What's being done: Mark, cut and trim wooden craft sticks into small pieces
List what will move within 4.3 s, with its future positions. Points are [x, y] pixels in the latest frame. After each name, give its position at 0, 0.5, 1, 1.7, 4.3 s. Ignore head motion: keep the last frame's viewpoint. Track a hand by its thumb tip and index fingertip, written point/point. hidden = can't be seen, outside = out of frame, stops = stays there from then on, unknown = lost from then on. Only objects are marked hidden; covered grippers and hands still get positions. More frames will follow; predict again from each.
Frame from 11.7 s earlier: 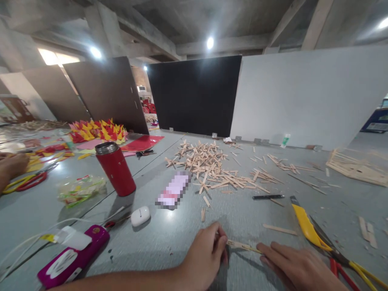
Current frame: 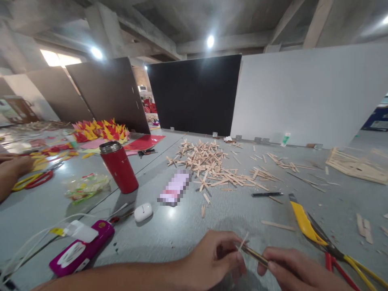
flat wooden craft stick: [241, 245] [241, 261] [240, 266] [235, 241] [236, 209]
slim gold craft knife: hidden hidden [251, 274] [251, 250] [272, 253]
left hand: [250, 256]/[253, 260] [263, 283]/[248, 266] outside/[244, 266] [239, 257]/[226, 273] [238, 220]/[235, 226]

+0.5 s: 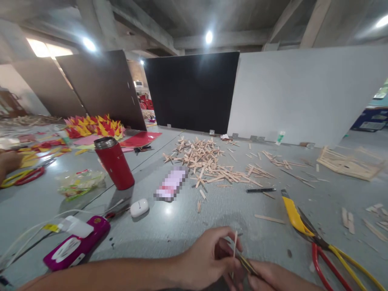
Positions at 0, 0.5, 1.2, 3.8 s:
flat wooden craft stick: [235, 251] [233, 255] [229, 233] [231, 203]
slim gold craft knife: hidden [243, 263] [244, 242] [264, 244]
left hand: [253, 269]/[240, 255] [252, 288]/[237, 256] [232, 247]/[220, 262] [232, 213]/[229, 218]

